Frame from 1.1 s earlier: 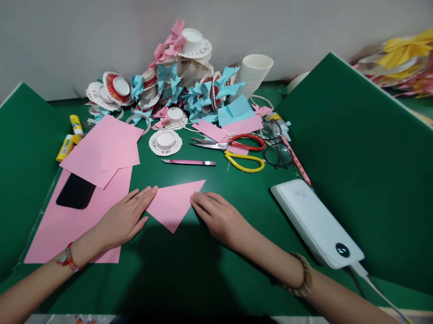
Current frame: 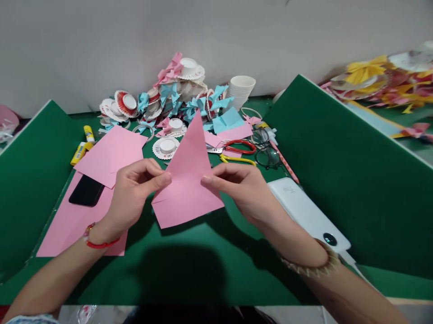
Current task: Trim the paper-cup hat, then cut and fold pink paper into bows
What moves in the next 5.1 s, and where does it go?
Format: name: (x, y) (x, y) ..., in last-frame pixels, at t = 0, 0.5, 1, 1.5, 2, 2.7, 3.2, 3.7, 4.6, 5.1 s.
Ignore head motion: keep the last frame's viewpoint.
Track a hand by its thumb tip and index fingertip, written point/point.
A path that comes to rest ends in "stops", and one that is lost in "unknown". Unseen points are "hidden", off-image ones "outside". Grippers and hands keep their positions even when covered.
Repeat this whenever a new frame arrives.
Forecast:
folded pink paper piece: (188, 183) (182, 163) (186, 179) (184, 197) (181, 195) (189, 181) (184, 173) (204, 164) (195, 152) (187, 176)
left hand: (170, 177)/(161, 184) (163, 144)/(167, 155) (179, 155)/(183, 164) (193, 168)/(193, 180) (189, 167)/(188, 181) (190, 175)/(187, 184) (177, 166)/(175, 180) (165, 165)/(164, 177) (180, 153)/(175, 165) (180, 158)/(178, 168)
right hand: (199, 177)/(205, 184) (195, 168)/(207, 176) (193, 155)/(199, 154) (197, 153)/(204, 158) (218, 138)/(218, 142) (195, 173)/(197, 180) (211, 148)/(210, 150) (231, 140)/(235, 149) (193, 158)/(196, 139) (206, 150)/(202, 140)

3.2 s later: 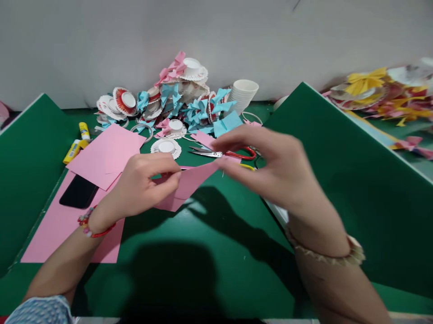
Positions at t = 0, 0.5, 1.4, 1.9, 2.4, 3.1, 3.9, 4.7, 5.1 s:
folded pink paper piece: (186, 182) (207, 173) (197, 159) (188, 184) (183, 168) (174, 156) (193, 176) (193, 194) (193, 195)
left hand: (178, 173)/(175, 188) (165, 171)/(163, 184) (182, 159)/(176, 171) (182, 165)/(179, 175) (144, 126)/(144, 138) (172, 147)/(169, 152) (190, 184)/(186, 160) (194, 176)/(197, 176) (190, 176)/(195, 174)
right hand: (216, 157)/(215, 158) (238, 148)/(241, 158) (196, 166)/(199, 144) (211, 159)/(207, 147) (215, 160)/(224, 150) (191, 176)/(187, 182) (198, 167)/(198, 156) (203, 170)/(210, 179) (206, 174)/(208, 182)

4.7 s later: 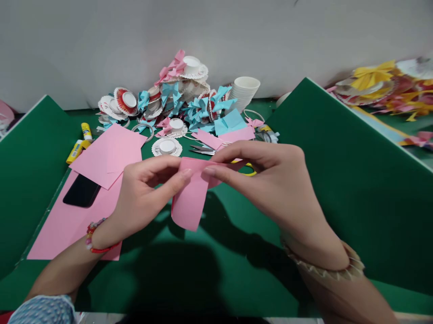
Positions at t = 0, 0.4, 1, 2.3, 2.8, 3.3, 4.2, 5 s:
folded pink paper piece: (192, 191) (192, 192) (191, 194) (187, 202) (202, 166) (192, 180) (212, 144) (212, 172)
left hand: (193, 173)/(196, 173) (188, 173)/(194, 171) (185, 170)/(192, 167) (187, 169)/(182, 181) (194, 167)/(184, 181) (182, 161)/(186, 170) (172, 155)/(173, 161) (182, 172)/(181, 184)
right hand: (202, 167)/(209, 176) (205, 171)/(207, 178) (203, 174)/(207, 183) (199, 177)/(198, 189) (215, 155)/(218, 161) (206, 163)/(211, 174) (235, 136)/(239, 141) (216, 158)/(222, 153)

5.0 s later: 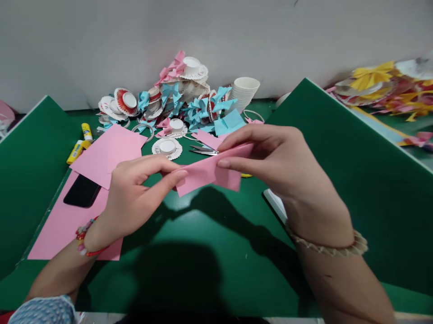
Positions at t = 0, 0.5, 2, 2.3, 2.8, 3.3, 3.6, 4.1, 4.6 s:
folded pink paper piece: (211, 172) (210, 171) (199, 182) (191, 179) (193, 169) (196, 178) (183, 164) (194, 176) (191, 184)
left hand: (181, 172)/(180, 184) (182, 172)/(187, 176) (176, 167)/(184, 175) (171, 162)/(174, 169) (172, 167)/(176, 173) (188, 181)/(190, 156) (186, 161)/(170, 143) (180, 164)/(181, 152) (179, 163)/(180, 167)
right hand: (215, 158)/(221, 153) (214, 160)/(225, 160) (210, 166)/(212, 178) (212, 163)/(213, 176) (215, 160)/(211, 169) (225, 160)/(218, 182) (213, 146)/(199, 144) (204, 170)/(207, 173) (210, 166)/(208, 177)

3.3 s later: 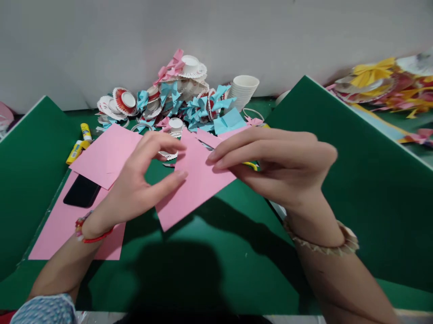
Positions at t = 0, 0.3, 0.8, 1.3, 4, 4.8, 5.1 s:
folded pink paper piece: (195, 178) (182, 164) (193, 176) (190, 184) (178, 194) stops
black smartphone: (82, 190) (82, 190) (82, 190) (82, 190) (62, 188) (94, 178) (94, 181)
left hand: (186, 181)/(189, 156) (184, 161)/(169, 143) (179, 164)/(180, 152) (177, 164)/(179, 167) (90, 190)/(53, 178) (112, 171)/(84, 161) (121, 176)/(100, 162)
right hand: (223, 160)/(216, 182) (211, 146)/(198, 144) (203, 170)/(206, 172) (209, 165)/(206, 177) (209, 176)/(207, 185) (207, 175)/(205, 184) (206, 173)/(202, 181)

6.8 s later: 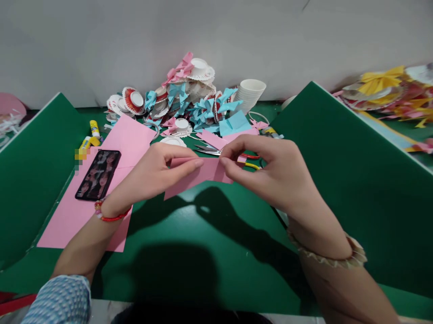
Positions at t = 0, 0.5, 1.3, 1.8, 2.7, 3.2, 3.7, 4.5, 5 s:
folded pink paper piece: (202, 172) (199, 175) (215, 166) (211, 169) (147, 142) (196, 171) (187, 158) (188, 191) (192, 192)
left hand: (204, 162)/(193, 176) (206, 163)/(205, 165) (204, 174)/(186, 182) (206, 178)/(190, 185) (131, 116)/(132, 114) (188, 150)/(190, 157) (178, 140)/(180, 149) (189, 231)/(189, 198) (173, 200)/(176, 202)
right hand: (225, 161)/(224, 169) (217, 165)/(214, 176) (220, 151)/(217, 159) (220, 153)/(212, 159) (239, 145)/(230, 151) (214, 161)/(211, 168) (224, 155)/(223, 165) (203, 198)/(200, 198) (216, 194)/(208, 196)

